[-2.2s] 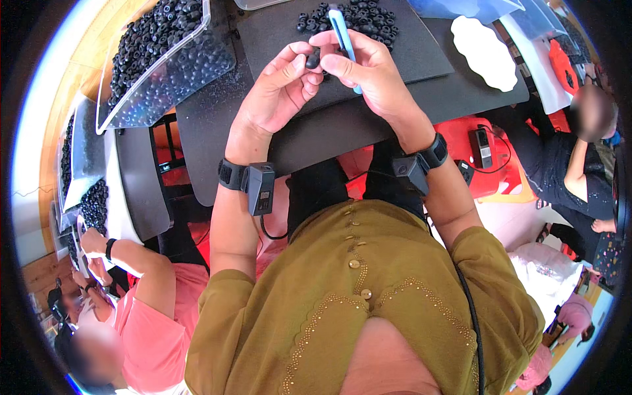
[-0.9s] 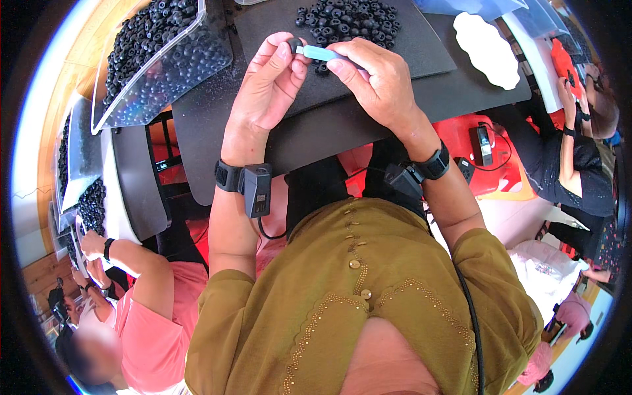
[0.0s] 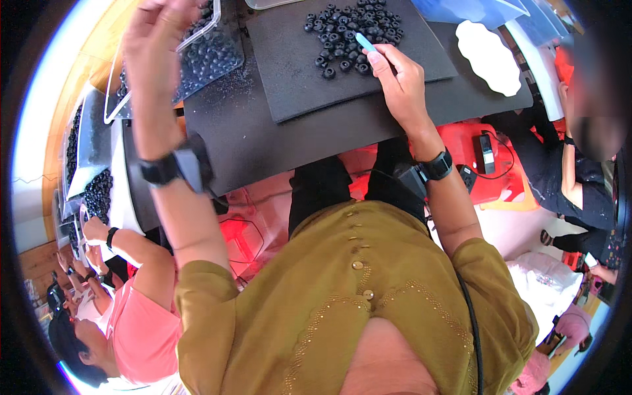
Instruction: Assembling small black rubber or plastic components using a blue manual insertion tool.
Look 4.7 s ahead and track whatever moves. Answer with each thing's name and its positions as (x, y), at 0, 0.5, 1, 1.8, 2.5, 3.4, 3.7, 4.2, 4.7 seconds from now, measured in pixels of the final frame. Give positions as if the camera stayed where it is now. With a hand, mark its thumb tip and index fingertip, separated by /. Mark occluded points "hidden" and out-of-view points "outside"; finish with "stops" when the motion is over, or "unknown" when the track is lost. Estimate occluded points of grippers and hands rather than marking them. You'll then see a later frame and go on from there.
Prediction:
blue hand tool: (369, 46) (364, 49) (356, 61) (345, 68) (343, 67) (351, 61) (357, 55) (353, 64) (343, 69)
small black rubber component: (329, 73) (324, 74) (312, 55) (311, 54) (314, 57) (329, 70) (329, 67) (310, 52) (314, 56)
left hand: (170, 9)/(167, 0) (332, 78)/(332, 67) (304, 51)/(315, 47) (300, 58)/(306, 46) (303, 62)/(306, 53) (319, 68)/(326, 64) (321, 70)/(327, 62) (297, 54)/(308, 47) (298, 55)/(309, 47)
right hand: (370, 55)/(370, 53) (367, 56)/(367, 53) (358, 65)/(357, 59) (345, 74)/(345, 64) (344, 74)/(345, 66) (332, 75)/(332, 64) (335, 68)/(336, 66) (350, 72)/(351, 64) (343, 76)/(344, 66)

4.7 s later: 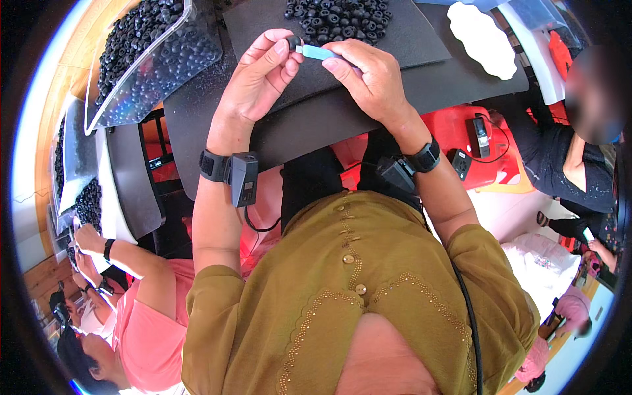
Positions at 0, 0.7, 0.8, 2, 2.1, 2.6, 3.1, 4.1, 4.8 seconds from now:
blue hand tool: (326, 55) (316, 50) (317, 39) (371, 29) (362, 32) (356, 39) (331, 44) (321, 53) (321, 52)
small black rubber component: (293, 43) (284, 44) (305, 58) hidden hidden hidden hidden hidden hidden
small black rubber component: hidden hidden hidden (299, 49) (299, 49) (299, 45) (283, 38) (290, 43) hidden
left hand: (276, 43)/(288, 33) (282, 51)/(289, 45) (292, 57)/(298, 51) outside outside (303, 49)/(298, 37) (267, 41)/(279, 28) (273, 42)/(286, 33) unknown
right hand: (326, 63)/(327, 52) (320, 54)/(324, 48) (322, 46)/(326, 41) (348, 36)/(347, 36) (348, 39)/(347, 38) (341, 47)/(342, 44) (330, 52)/(331, 44) (320, 61)/(323, 52) (321, 61)/(325, 52)

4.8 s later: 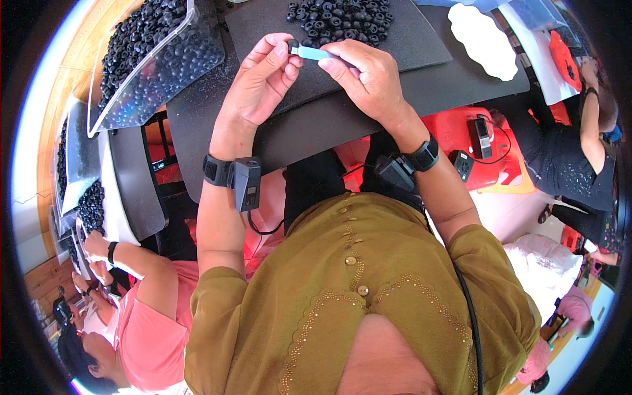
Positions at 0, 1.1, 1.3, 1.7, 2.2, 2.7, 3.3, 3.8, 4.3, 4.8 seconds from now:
blue hand tool: (323, 55) (321, 53) (337, 14) (317, 43) (342, 39) (327, 59) (320, 54) (344, 2) (364, 41) (360, 42)
small black rubber component: hidden (290, 45) (317, 61) (302, 59) (311, 57) (289, 44) (288, 45) (281, 53) hidden hidden
right hand: (323, 64)/(327, 55) (322, 62)/(326, 53) (333, 30)/(337, 26) (303, 67)/(298, 49) (321, 53)/(316, 54) (327, 69)/(326, 57) (323, 64)/(323, 54) (339, 18)/(341, 15) (349, 48)/(349, 39) (346, 48)/(345, 40)

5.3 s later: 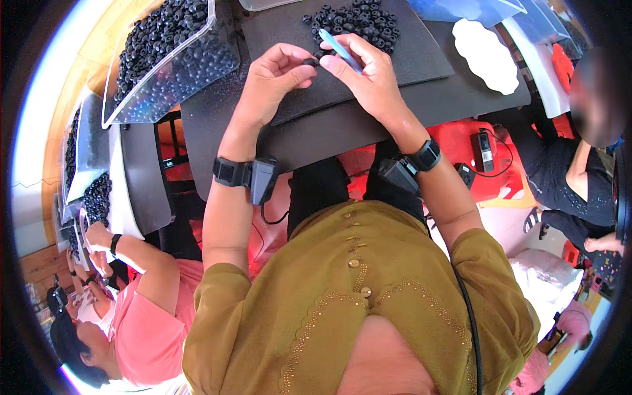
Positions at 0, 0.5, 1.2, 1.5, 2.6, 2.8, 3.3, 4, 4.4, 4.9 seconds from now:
blue hand tool: (341, 51) (344, 54) (330, 65) (328, 66) (321, 71) (333, 62) (328, 65) stops
small black rubber component: (310, 63) (299, 54) (295, 53) (297, 56) (299, 53) (297, 52) (299, 55) (300, 56) hidden hidden
left hand: (306, 68)/(306, 55) (296, 59)/(298, 45) (284, 60)/(289, 46) (286, 62)/(291, 46) (283, 58)/(293, 46) (281, 59)/(292, 45) (286, 62)/(292, 49) (286, 63)/(291, 50) unknown
right hand: (325, 60)/(328, 50) (326, 67)/(327, 59) (329, 72)/(329, 62) (328, 74)/(328, 64) (324, 80)/(316, 59) (332, 71)/(332, 59) (329, 74)/(329, 65) stops

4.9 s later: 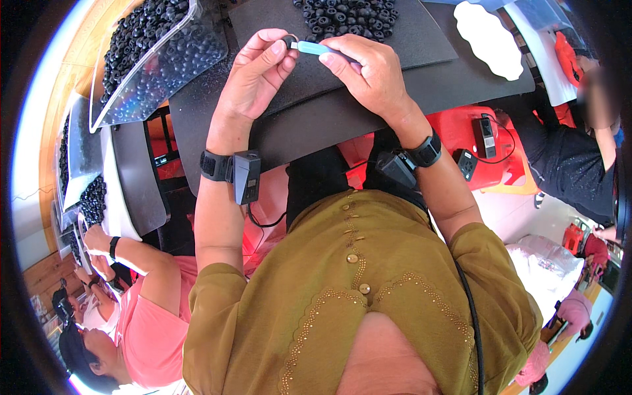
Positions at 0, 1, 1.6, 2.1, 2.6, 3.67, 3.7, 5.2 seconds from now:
blue hand tool: (322, 49) (345, 14) (324, 34) (330, 39) (331, 31) (316, 49) (316, 49) (322, 20)
small black rubber component: hidden (291, 49) (304, 57) (306, 58) (300, 50) (281, 40) (282, 40) (292, 45)
right hand: (324, 59)/(325, 49) (341, 28)/(342, 20) (307, 58)/(303, 48) (310, 60)/(306, 50) (311, 51)/(310, 44) (318, 58)/(321, 51) (318, 58)/(321, 51) (308, 41)/(308, 36)

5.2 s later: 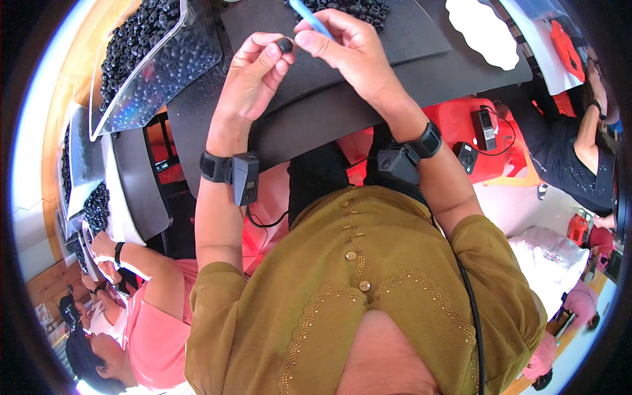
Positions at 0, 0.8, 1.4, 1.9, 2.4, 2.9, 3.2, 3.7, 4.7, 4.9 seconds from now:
blue hand tool: (312, 20) (376, 18) (372, 22) (321, 31) (315, 35) (310, 45) (324, 37) (307, 57) (312, 46) (313, 46)
small black rubber component: hidden (329, 48) (302, 34) (271, 37) (270, 34) (273, 37) (276, 38) (287, 42) (278, 39) (279, 39)
left hand: (270, 47)/(276, 42) (139, 9)/(137, 3) (297, 36)/(307, 19) (255, 41)/(266, 27) (256, 42)/(269, 25) (256, 44)/(270, 27) (260, 45)/(273, 32) (274, 49)/(276, 46) (261, 46)/(271, 30) (262, 46)/(272, 30)
right hand: (299, 41)/(299, 36) (357, 26)/(353, 22) (354, 31)/(351, 27) (321, 37)/(316, 32) (318, 44)/(314, 37) (312, 54)/(309, 42) (315, 47)/(313, 26) (304, 68)/(293, 36) (312, 55)/(314, 45) (312, 55)/(315, 46)

